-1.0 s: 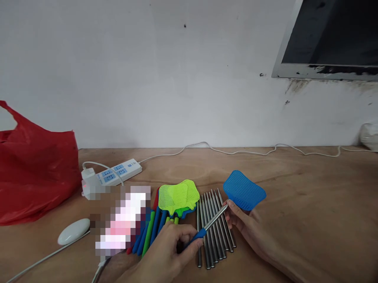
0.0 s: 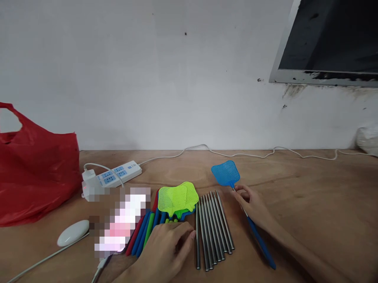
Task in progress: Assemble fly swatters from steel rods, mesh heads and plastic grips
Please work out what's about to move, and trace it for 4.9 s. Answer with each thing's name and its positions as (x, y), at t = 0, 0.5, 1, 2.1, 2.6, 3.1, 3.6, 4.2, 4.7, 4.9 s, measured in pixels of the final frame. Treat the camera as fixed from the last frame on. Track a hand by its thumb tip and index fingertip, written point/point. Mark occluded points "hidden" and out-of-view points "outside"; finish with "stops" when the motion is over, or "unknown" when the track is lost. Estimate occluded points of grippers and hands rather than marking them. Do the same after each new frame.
blue fly swatter: (243, 209) (249, 203) stops
lime mesh head: (174, 199) (174, 199) (174, 198) (178, 202) (180, 205) (180, 208) (180, 206) (180, 205) (180, 202) (182, 202)
steel telescopic rod: (225, 220) (225, 220) (225, 220) (233, 217) (233, 217) (234, 218) (236, 221) (235, 235) (236, 231) (237, 233)
left hand: (193, 233)/(192, 247) (188, 230)/(191, 241) (182, 218)/(186, 204) (180, 212)/(180, 200) (184, 216)/(179, 198) (185, 223)/(178, 194) (186, 215)/(178, 192) (187, 214)/(178, 191) (182, 209)/(177, 191) (178, 207)/(176, 192)
right hand: (232, 190)/(233, 193) (244, 197)/(244, 188) (228, 206)/(224, 201) (233, 217)/(223, 204) (233, 216)/(223, 205) (234, 218)/(223, 204) (230, 217)/(219, 198) (234, 240)/(213, 225) (227, 234)/(212, 219) (226, 234)/(212, 218)

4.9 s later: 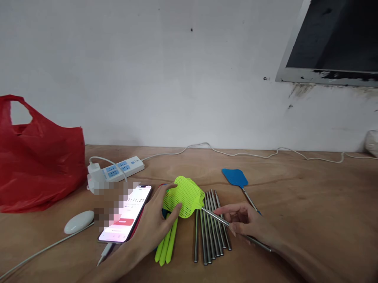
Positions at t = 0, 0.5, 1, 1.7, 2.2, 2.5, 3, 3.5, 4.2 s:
lime mesh head: (182, 197) (183, 200) (185, 199) (193, 185) (216, 165) (214, 167) (198, 181) (226, 168) (257, 183)
steel telescopic rod: (236, 229) (235, 231) (240, 232) (244, 225) (243, 216) (243, 225) (243, 225) (230, 221) (217, 205)
lime plastic grip: (172, 241) (172, 241) (172, 241) (172, 241) (174, 240) (178, 241) (175, 247) (175, 252) (184, 237)
left hand: (179, 202)/(178, 188) (178, 206)/(178, 191) (178, 195)/(177, 182) (176, 194)/(178, 188) (178, 220)/(170, 232) (181, 227)/(172, 238) (179, 236)/(175, 241) (178, 244)/(177, 243) (194, 233)/(191, 238)
right hand: (226, 230)/(212, 215) (222, 230)/(210, 218) (222, 225)/(215, 220) (226, 210)/(220, 208) (231, 195)/(229, 195) (226, 206)/(234, 209) (221, 217)/(235, 216) (227, 198)/(224, 208) (232, 191)/(225, 194)

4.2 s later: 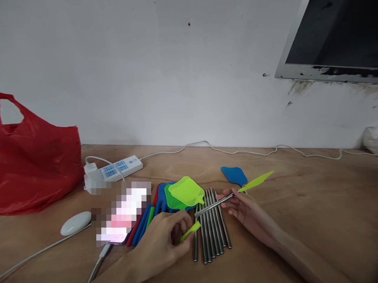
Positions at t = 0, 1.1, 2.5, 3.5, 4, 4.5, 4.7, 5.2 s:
lime mesh head: (257, 182) (260, 186) (246, 197) (260, 183) (243, 189) (244, 188) (244, 186) (239, 166)
steel telescopic rod: (216, 204) (216, 205) (209, 221) (218, 207) (210, 211) (210, 211) (211, 211) (242, 208)
lime plastic grip: (184, 237) (176, 227) (180, 241) (182, 232) (180, 233) (180, 233) (181, 235) (247, 254)
left hand: (193, 233)/(191, 238) (190, 220)/(185, 227) (199, 234)/(194, 245) (194, 228)/(187, 243) (193, 228)/(189, 241) (193, 228)/(189, 241) (195, 229)/(190, 244) (196, 228)/(185, 248)
right hand: (231, 190)/(225, 193) (231, 194)/(222, 197) (223, 210)/(223, 211) (249, 184)/(249, 189) (233, 193)/(234, 195) (232, 195)/(232, 199) (232, 194)/(230, 200) (238, 187)/(234, 197)

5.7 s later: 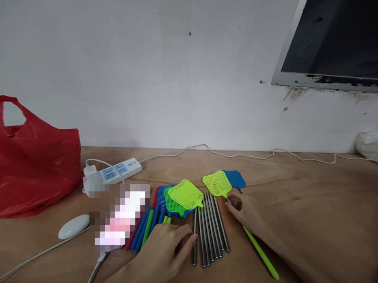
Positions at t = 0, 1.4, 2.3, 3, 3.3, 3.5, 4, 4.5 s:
lime mesh head: (217, 184) (224, 181) stops
steel telescopic rod: (235, 211) (239, 205) (239, 206) (236, 200) (235, 197) stops
lime plastic grip: (261, 252) (257, 239) (258, 240) (263, 250) stops
steel telescopic rod: (221, 222) (221, 222) (221, 222) (221, 222) (222, 222) (225, 223) (230, 224) (233, 224)
left hand: (194, 235)/(185, 253) (191, 235)/(185, 252) (191, 236)/(184, 254) (188, 229)/(189, 240) (187, 226)/(193, 223) (191, 231)/(198, 214) (179, 217)/(185, 210) (164, 210)/(163, 208)
right hand: (228, 201)/(228, 202) (237, 198)/(240, 193) (238, 199)/(239, 196) (227, 205)/(224, 204) (223, 217)/(221, 218) (223, 217)/(225, 222) (230, 216)/(226, 212) (231, 216)/(225, 211)

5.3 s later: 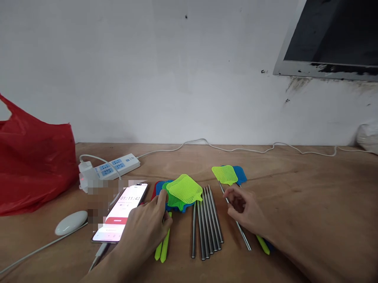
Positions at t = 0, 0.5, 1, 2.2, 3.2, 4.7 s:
steel telescopic rod: (234, 216) (230, 197) (220, 199) (216, 216) (243, 186) (224, 206)
lime plastic grip: (166, 240) hidden hidden hidden hidden (179, 229)
left hand: (161, 211)/(164, 205) (186, 225)/(189, 215) (191, 221)/(188, 221) (195, 227)/(187, 230) (193, 221)/(190, 222) (182, 229)/(177, 236)
right hand: (228, 206)/(226, 200) (233, 184)/(230, 186) (231, 185)/(225, 194) (215, 218)/(219, 215) (250, 175)/(250, 183) (233, 184)/(231, 193)

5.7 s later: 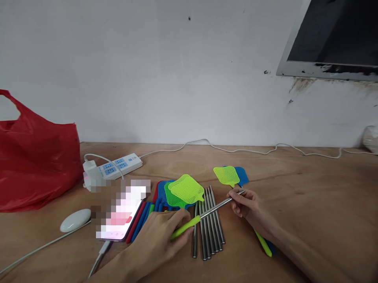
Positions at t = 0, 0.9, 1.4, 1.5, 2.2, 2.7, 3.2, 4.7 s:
steel telescopic rod: (221, 204) (208, 223) (218, 207) (217, 207) (202, 208) (202, 210) (203, 211) (198, 207)
lime plastic grip: (182, 230) (177, 243) (174, 249) (173, 248) hidden hidden hidden hidden
lime mesh head: (187, 189) (187, 189) (187, 189) (187, 189) (187, 189) (187, 189) (187, 189) (223, 175)
left hand: (190, 226)/(188, 229) (205, 233)/(197, 250) (201, 228)/(191, 246) (201, 228)/(192, 247) (197, 221)/(195, 238) (199, 223)/(196, 241) (198, 221)/(187, 240) (193, 219)/(183, 238)
right hand: (229, 195)/(228, 199) (218, 213)/(215, 216) (242, 182)/(239, 183) (240, 183)/(239, 181) (221, 223)/(212, 199) (221, 224)/(212, 202) (221, 208)/(214, 204) (219, 190)/(221, 187)

